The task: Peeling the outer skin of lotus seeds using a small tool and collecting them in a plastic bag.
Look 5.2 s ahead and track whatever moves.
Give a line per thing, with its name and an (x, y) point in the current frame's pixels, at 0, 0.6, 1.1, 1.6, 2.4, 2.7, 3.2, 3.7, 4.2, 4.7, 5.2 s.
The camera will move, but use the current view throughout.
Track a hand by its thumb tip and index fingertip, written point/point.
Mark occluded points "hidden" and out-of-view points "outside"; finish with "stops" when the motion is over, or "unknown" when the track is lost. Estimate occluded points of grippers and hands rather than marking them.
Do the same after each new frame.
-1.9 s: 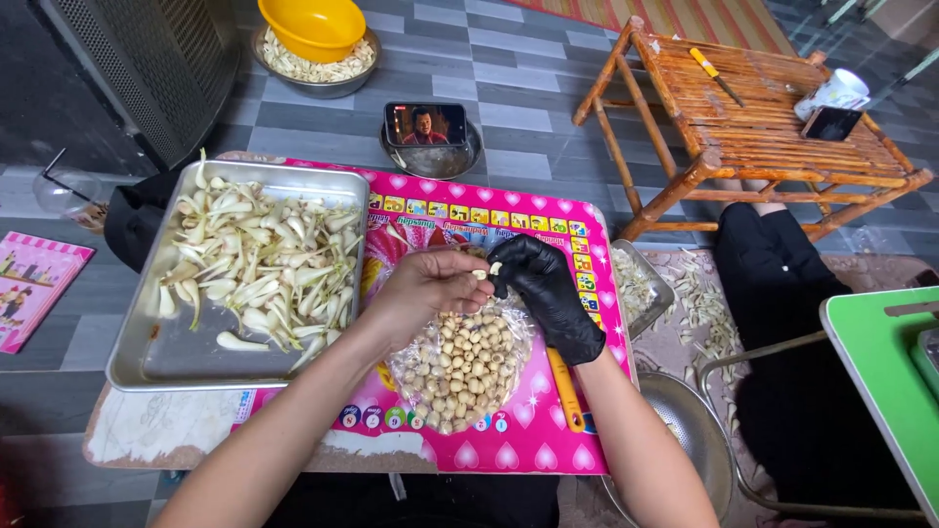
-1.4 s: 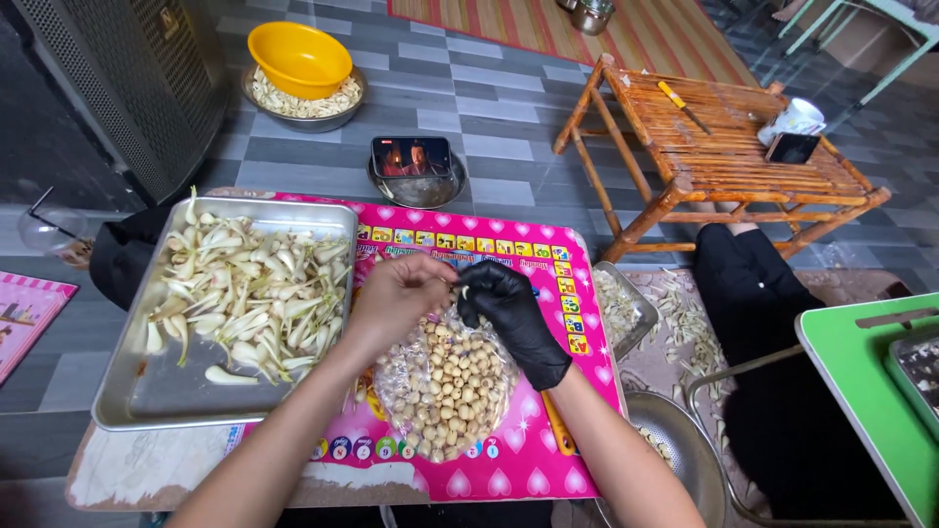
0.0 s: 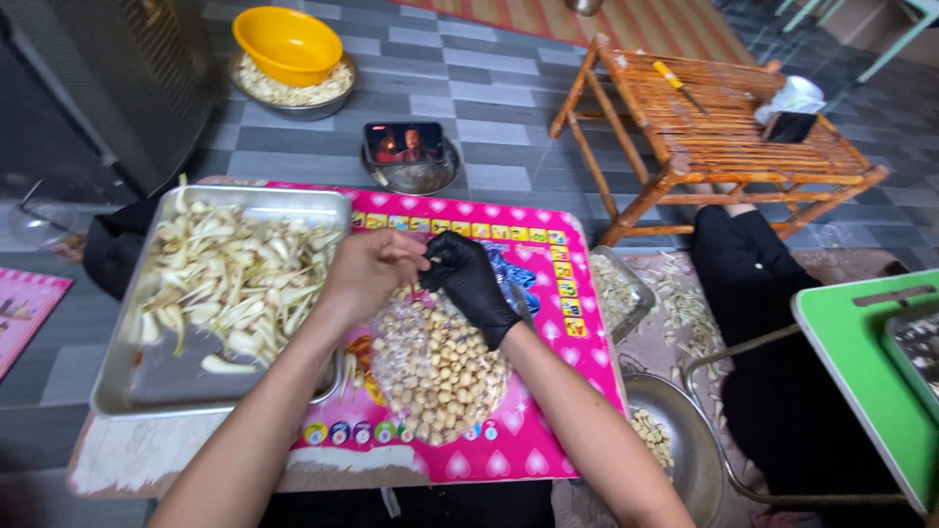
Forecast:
handful of pale lotus seeds: (423, 264) (408, 258) (391, 272) (413, 275) (452, 285) (455, 287) (454, 291) (456, 290) (458, 288) (444, 284) (390, 268)
left hand: (411, 270)/(426, 252) (386, 223)/(408, 232) (381, 221)/(416, 235) (416, 249)/(421, 251) (445, 291)/(448, 304) (443, 290)/(455, 307) (449, 305)/(447, 308) (447, 312)/(455, 320) (442, 297)/(461, 288) (441, 290)/(455, 285) (387, 215)/(416, 255)
right hand: (424, 267)/(426, 253) (429, 255)/(419, 232) (443, 252)/(436, 239) (425, 288)/(425, 272) (451, 303)/(464, 304) (459, 297)/(467, 297) (460, 302)/(478, 310) (447, 314)/(468, 324) (473, 293)/(476, 275) (463, 285)/(463, 278) (448, 280)/(451, 279)

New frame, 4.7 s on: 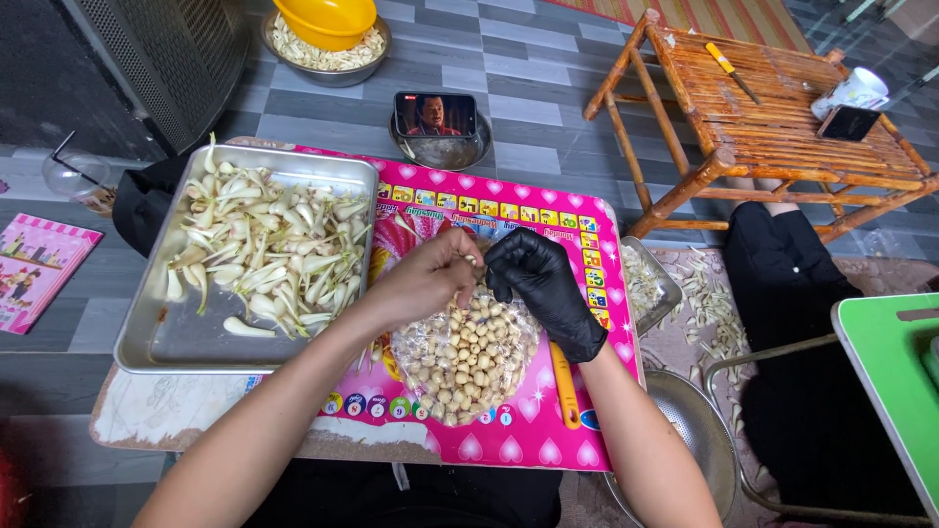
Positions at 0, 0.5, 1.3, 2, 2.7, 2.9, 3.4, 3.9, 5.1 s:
handful of pale lotus seeds: (472, 261) (419, 241) (429, 247) (456, 257) (476, 256) (479, 256) (480, 248) (455, 257) (474, 252)
left hand: (470, 268)/(484, 263) (420, 185)/(447, 229) (436, 213)/(455, 234) (456, 229)/(464, 235) (475, 258)/(477, 259) (475, 256)/(482, 258) (467, 248)/(476, 246) (460, 226)/(482, 239) (481, 245)/(471, 275)
right hand: (492, 264)/(492, 256) (476, 257)/(480, 257) (490, 244)/(474, 237) (458, 271)/(463, 260) (478, 257)/(477, 232) (481, 264)/(482, 246) (488, 256)/(493, 238) (482, 242)/(475, 222) (479, 246)/(474, 245)

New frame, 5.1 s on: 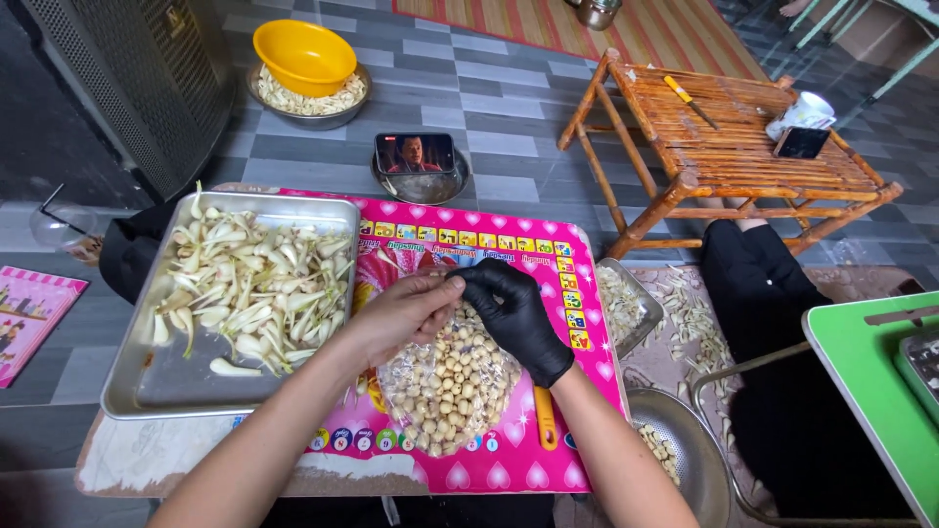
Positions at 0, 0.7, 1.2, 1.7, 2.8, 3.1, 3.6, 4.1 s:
left hand: (460, 279)/(452, 308) (465, 286)/(454, 310) (459, 299)/(449, 310) (450, 284)/(457, 299) (444, 302)/(453, 313) (448, 302)/(452, 315) (448, 307)/(443, 320) (447, 310)/(442, 326)
right hand: (458, 281)/(453, 280) (460, 292)/(464, 285) (453, 291)/(461, 286) (462, 288)/(464, 274) (455, 305)/(463, 300) (447, 308)/(458, 310) (445, 305)/(460, 317) (446, 311)/(469, 325)

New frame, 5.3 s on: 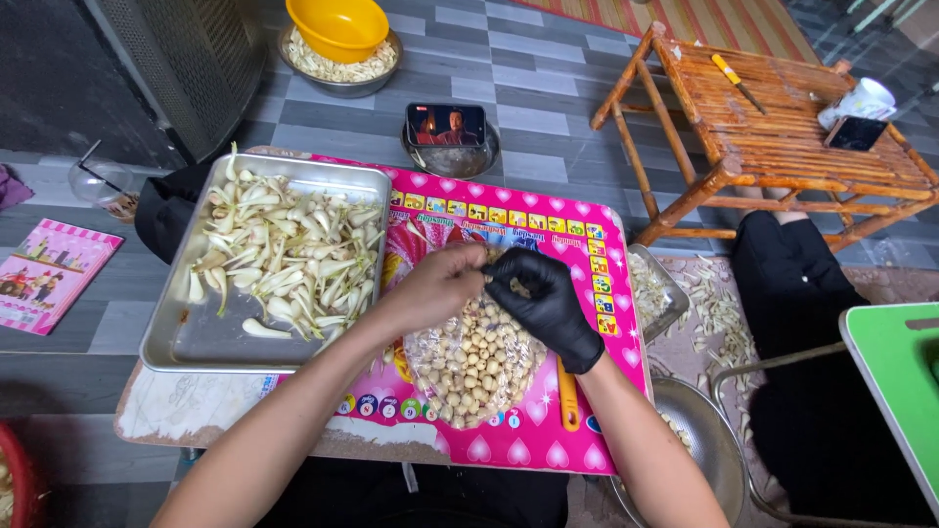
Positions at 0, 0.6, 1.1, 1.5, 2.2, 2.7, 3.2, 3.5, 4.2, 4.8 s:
handful of pale lotus seeds: (486, 274) (475, 278) (489, 267) (485, 272) (485, 271) (486, 270) (463, 277) (425, 252) (452, 255) (489, 265)
left hand: (472, 278)/(485, 291) (478, 266)/(484, 273) (484, 278)/(485, 280) (486, 282)/(480, 289) (476, 284)/(476, 297) (476, 287)/(480, 284) (467, 240)/(487, 263) (416, 209)/(438, 224) (451, 223)/(468, 248) (482, 259)/(486, 270)
right hand: (489, 285)/(495, 282) (492, 273)/(495, 256) (490, 271)/(496, 257) (487, 285)/(493, 273) (472, 287)/(482, 285) (487, 274)/(491, 263) (504, 252)/(493, 228) (484, 266)/(474, 261) (465, 263)/(470, 249) (491, 267)/(494, 254)

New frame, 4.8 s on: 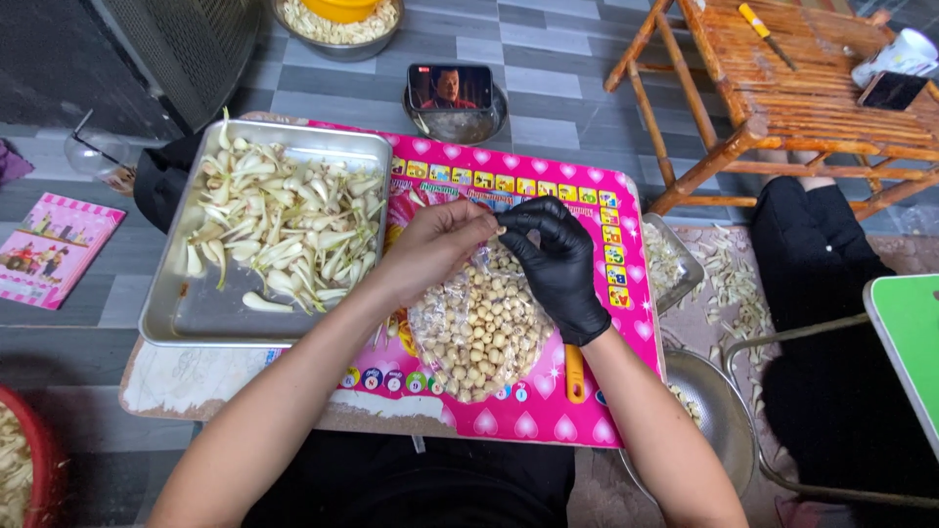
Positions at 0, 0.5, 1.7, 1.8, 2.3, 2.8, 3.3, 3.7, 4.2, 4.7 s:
small yellow-handled knife: (574, 370) (574, 370) (569, 333) (575, 335) (598, 293) (489, 216) (498, 209) (498, 209) hidden hidden
handful of pale lotus seeds: (497, 230) (495, 233) (446, 234) (447, 233) (455, 228) (450, 205) (468, 198) (467, 200) (470, 217) (462, 227)
left hand: (490, 223)/(494, 235) (490, 238)/(496, 240) (472, 214)/(472, 193) (472, 214)/(477, 192) (476, 216)/(480, 192) (460, 192)/(465, 165) (477, 202)/(479, 175) (477, 204)/(478, 179) (499, 223)/(491, 205) (491, 242)/(489, 224)
right hand: (500, 233)/(502, 218) (497, 238)/(497, 223) (564, 330)/(578, 276) (564, 333)/(576, 280) (596, 295)/(591, 264) (504, 256)/(489, 213) (513, 258)/(500, 219) (516, 257)/(502, 228) (519, 249)/(505, 203) (521, 257)/(502, 223)

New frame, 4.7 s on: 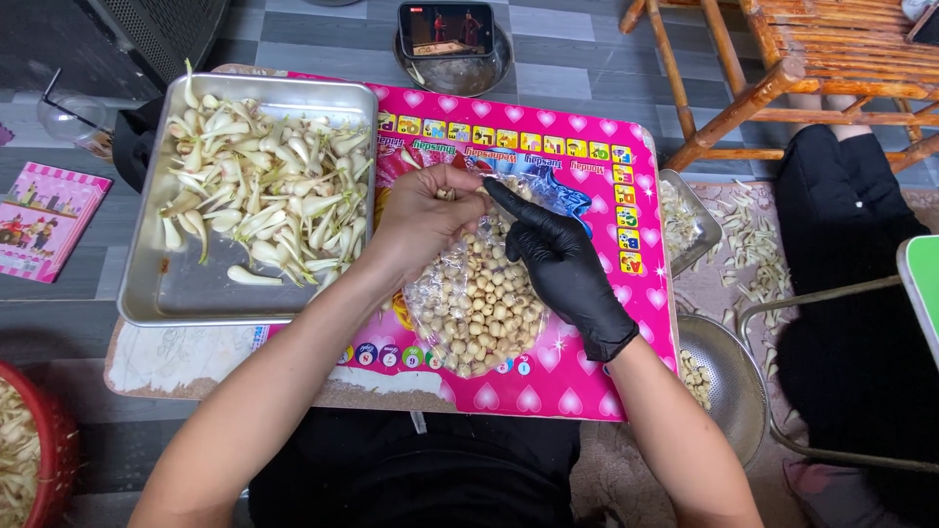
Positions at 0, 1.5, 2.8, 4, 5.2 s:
handful of pale lotus seeds: (452, 192) (446, 200) (887, 394) (884, 385) (489, 169)
left hand: (485, 209)/(483, 188) (414, 140)/(436, 145) (886, 416)/(876, 404) (870, 395)/(901, 389) (486, 175)/(489, 152)
right hand: (519, 225)/(497, 187) (470, 206)/(459, 188) (587, 168)/(575, 157) (539, 183)/(545, 166) (524, 213)/(512, 168)

